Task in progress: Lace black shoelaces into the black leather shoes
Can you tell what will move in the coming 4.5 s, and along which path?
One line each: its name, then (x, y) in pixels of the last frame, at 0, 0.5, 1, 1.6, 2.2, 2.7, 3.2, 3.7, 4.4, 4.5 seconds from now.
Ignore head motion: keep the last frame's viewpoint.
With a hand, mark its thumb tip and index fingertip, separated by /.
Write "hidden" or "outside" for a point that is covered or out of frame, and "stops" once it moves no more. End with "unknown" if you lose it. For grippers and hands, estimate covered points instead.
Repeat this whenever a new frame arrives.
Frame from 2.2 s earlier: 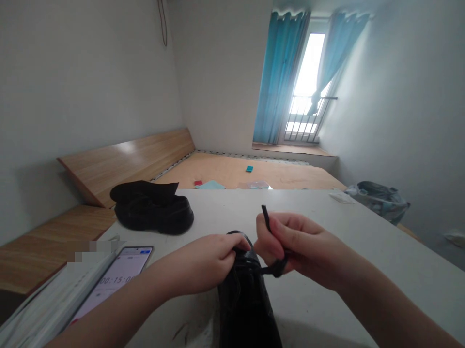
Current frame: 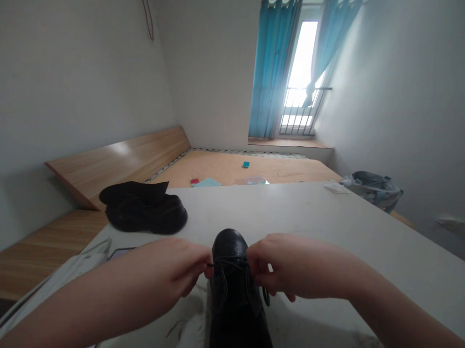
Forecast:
black leather shoe: (235, 295) (235, 297) (235, 298) (239, 298) (238, 300) (240, 304) (233, 306) stops
black shoelace: (230, 264) (230, 264) (233, 267) (234, 268) (234, 268) (232, 266) (234, 251) (228, 263) stops
left hand: (202, 266)/(203, 290) (212, 277)/(209, 298) (223, 281)/(233, 294) (216, 293)/(226, 298) (220, 287)/(230, 291) (224, 275)/(227, 297) (231, 227)/(229, 250) (227, 228)/(237, 237) (225, 241)/(229, 259) (226, 239)/(224, 264)
right hand: (274, 281)/(273, 290) (262, 275)/(265, 283) (267, 283)/(251, 282) (258, 281)/(253, 288) (258, 286)/(245, 284) (245, 262)/(247, 272) (235, 230)/(226, 231) (221, 244)/(204, 266) (241, 269)/(225, 260) (252, 281)/(231, 267)

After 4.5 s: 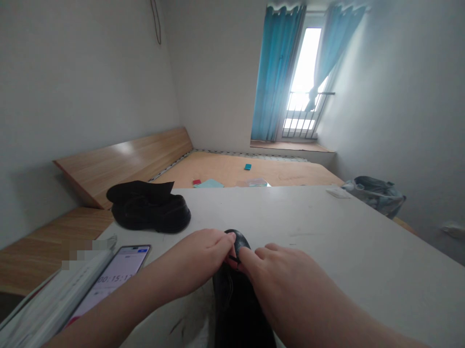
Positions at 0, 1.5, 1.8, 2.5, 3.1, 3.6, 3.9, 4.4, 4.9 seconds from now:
black shoelace: (235, 260) (240, 282) (237, 257) (252, 239) (257, 266) (241, 259) (241, 254) (248, 237) (234, 238)
left hand: (232, 238)/(230, 263) (232, 253)/(244, 262) (231, 254)/(237, 276) (256, 252)/(238, 272) (250, 239)/(246, 262) (242, 229)/(249, 235) (238, 247)/(250, 255) (249, 226)/(246, 266) (237, 214)/(238, 241)

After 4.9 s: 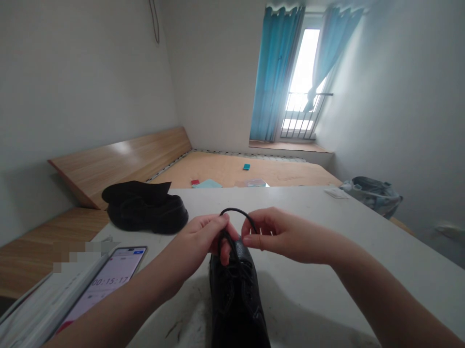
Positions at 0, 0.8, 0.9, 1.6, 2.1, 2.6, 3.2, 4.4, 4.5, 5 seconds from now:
black shoelace: (231, 240) (241, 243) (242, 243) (231, 273) (237, 274) (239, 277) (239, 279) (245, 275) (243, 274) (241, 278)
left hand: (234, 215)/(234, 243) (237, 240)/(241, 259) (236, 238)/(238, 262) unknown
right hand: (241, 245)/(248, 250) (227, 248)/(238, 259) (229, 250)/(231, 258) (267, 229)/(278, 253) (258, 280)/(254, 274) (252, 292)/(258, 295) (254, 282)/(264, 287) (234, 298)/(239, 299) (233, 294)/(244, 294) (236, 300)/(240, 293)

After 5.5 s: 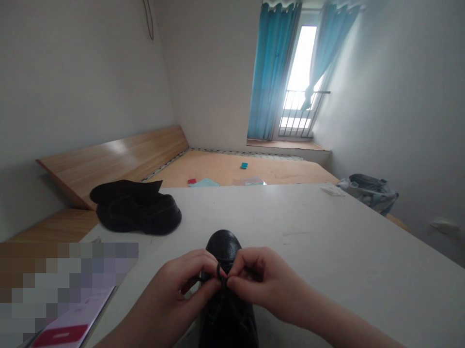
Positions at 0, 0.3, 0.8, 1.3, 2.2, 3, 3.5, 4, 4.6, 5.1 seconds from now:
black leather shoe: (228, 302) (228, 302) (228, 302) (228, 302) (228, 302) (346, 262) (387, 249) (377, 249) stops
black shoelace: (224, 279) (227, 282) (224, 284) (224, 279) (219, 286) (395, 221) stops
black leather shoe: (139, 217) (139, 217) (139, 217) (139, 217) (139, 217) (139, 217) (139, 217) (139, 217) (140, 214) (223, 300)
black insole: (126, 190) (126, 190) (126, 190) (126, 190) (126, 190) (126, 190) (126, 190) (126, 190) (146, 191) (223, 251)
left hand: (220, 277)/(222, 287) (207, 277)/(200, 288) (184, 282)/(180, 294) (204, 308)/(197, 309) (200, 292)/(190, 325) (218, 307)/(220, 323) (210, 325)/(228, 330) (176, 250)/(175, 223) (170, 232)/(156, 202) (204, 274)/(203, 267)
right hand: (228, 285)/(233, 286) (261, 287)/(260, 288) (285, 299)/(278, 304) (241, 277)/(232, 273) (237, 288)/(230, 289) unknown

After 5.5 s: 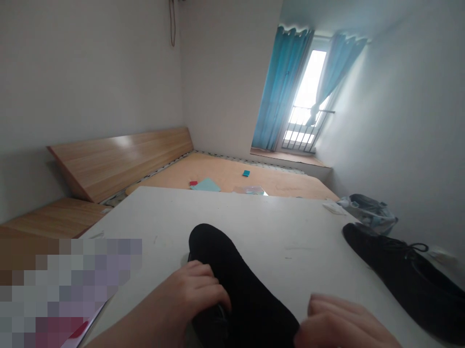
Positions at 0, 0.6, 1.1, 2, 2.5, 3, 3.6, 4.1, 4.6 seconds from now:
black leather shoe: (212, 324) (209, 315) (213, 311) (212, 326) (232, 318) (250, 319) (244, 316) (253, 328) (242, 317)
black insole: (240, 282) (219, 251) (219, 251) (219, 251) (262, 264) (247, 266) (244, 235) (253, 273) (253, 237)
black shoelace: hidden (220, 280) (247, 231) (265, 255) (267, 253) stops
left hand: outside/(232, 325) (216, 274)/(225, 275) (201, 284)/(210, 253) (208, 290)/(203, 319) (191, 321)/(211, 315) (244, 323)/(253, 265) (230, 264)/(228, 286) (226, 303)/(239, 275) (229, 262)/(228, 276)

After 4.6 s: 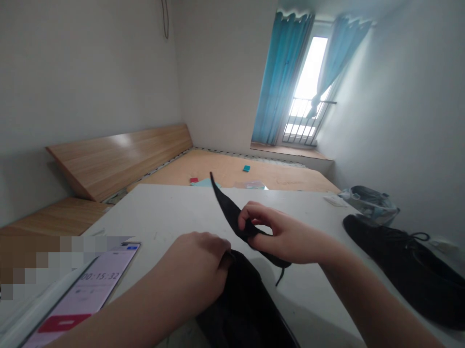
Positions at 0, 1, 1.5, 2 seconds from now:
black leather shoe: (241, 307) (221, 293) (227, 303) (227, 312)
black insole: (248, 230) (267, 300) (253, 318) (240, 334)
left hand: (226, 256)/(226, 269) (219, 335)/(240, 287) outside/(237, 281) outside/(235, 286)
right hand: (249, 240)/(241, 232) outside unknown

